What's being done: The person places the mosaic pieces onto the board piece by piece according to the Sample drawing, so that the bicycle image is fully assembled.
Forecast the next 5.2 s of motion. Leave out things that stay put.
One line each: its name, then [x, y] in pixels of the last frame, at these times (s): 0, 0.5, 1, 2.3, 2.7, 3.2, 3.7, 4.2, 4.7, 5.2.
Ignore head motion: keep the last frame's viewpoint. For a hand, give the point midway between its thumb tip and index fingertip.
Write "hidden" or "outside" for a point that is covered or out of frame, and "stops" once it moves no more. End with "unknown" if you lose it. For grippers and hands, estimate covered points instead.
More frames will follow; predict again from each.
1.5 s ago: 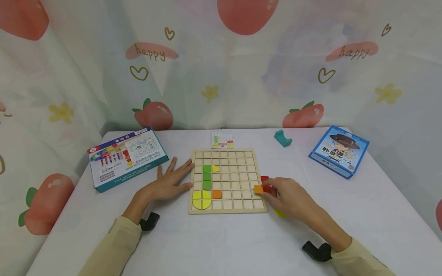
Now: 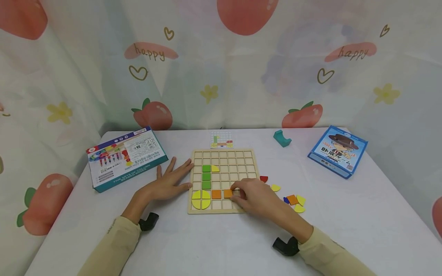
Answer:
orange square tile: [292, 200] [292, 200] [292, 200] [292, 200] [292, 200] [292, 200] [293, 200] [293, 200] [292, 199] [282, 197]
right hand: [238, 195] [236, 196] [236, 196] [280, 195] [295, 198] [302, 200] [302, 201] [301, 202] [300, 201] [290, 200]

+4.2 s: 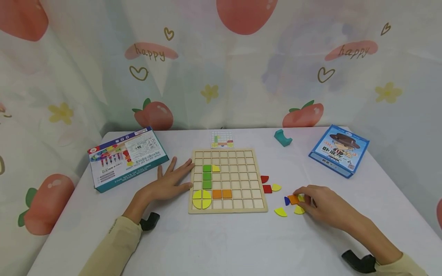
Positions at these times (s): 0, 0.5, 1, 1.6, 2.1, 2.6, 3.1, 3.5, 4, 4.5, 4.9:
orange square tile: [294, 199] [292, 198] [282, 197] [269, 194] [256, 194] [243, 193] [237, 194] stops
right hand: [302, 201] [301, 200] [291, 199] [279, 195] [267, 195] [254, 195] [248, 196] [247, 196] [248, 195] [264, 193] [276, 193]

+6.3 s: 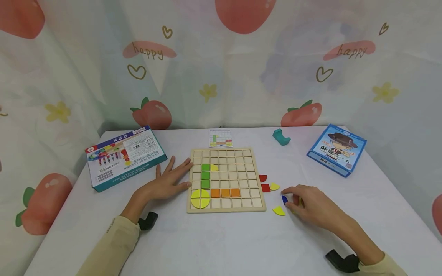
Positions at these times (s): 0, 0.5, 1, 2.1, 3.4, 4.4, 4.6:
blue semicircle tile: [285, 199] [285, 201] [284, 202] [279, 200] [245, 200] [229, 200] [226, 200]
right hand: [290, 200] [290, 203] [290, 205] [285, 204] [253, 204] [234, 202] [233, 203]

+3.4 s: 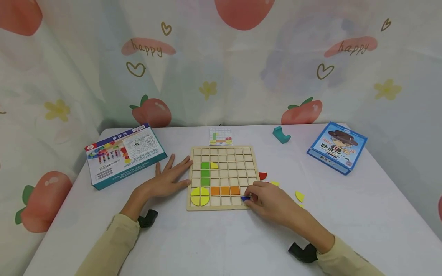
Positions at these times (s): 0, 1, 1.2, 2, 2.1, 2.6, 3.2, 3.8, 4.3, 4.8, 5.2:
blue semicircle tile: [245, 198] [229, 198] stops
right hand: [252, 202] [234, 201] [233, 202] [233, 201] [233, 201] [235, 201] [248, 197] [261, 192] [273, 186] [280, 185] [279, 186]

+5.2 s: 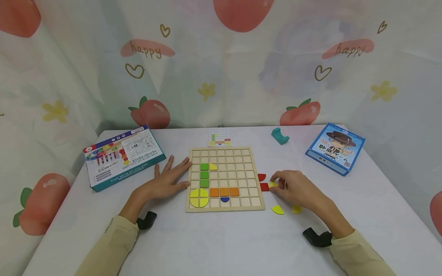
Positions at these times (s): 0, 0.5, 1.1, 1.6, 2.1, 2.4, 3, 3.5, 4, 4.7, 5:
yellow quarter-circle tile: [273, 185] [274, 185] [273, 186] [274, 185] [275, 187] [275, 187] [275, 187] [265, 189] [255, 190] stops
right hand: [278, 187] [279, 188] [282, 187] [281, 188] [281, 189] [281, 190] [281, 189] [271, 191] [262, 193] stops

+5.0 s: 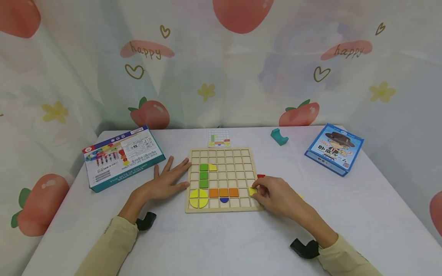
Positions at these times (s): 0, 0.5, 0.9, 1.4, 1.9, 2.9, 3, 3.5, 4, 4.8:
yellow quarter-circle tile: hidden hidden hidden [297, 198] [297, 198] [297, 198] [297, 197] [295, 197] [285, 194] [257, 192]
right hand: [261, 193] [275, 189] [291, 187] [304, 193] [304, 197] [303, 198] [304, 198] [303, 198] [294, 196] [267, 194]

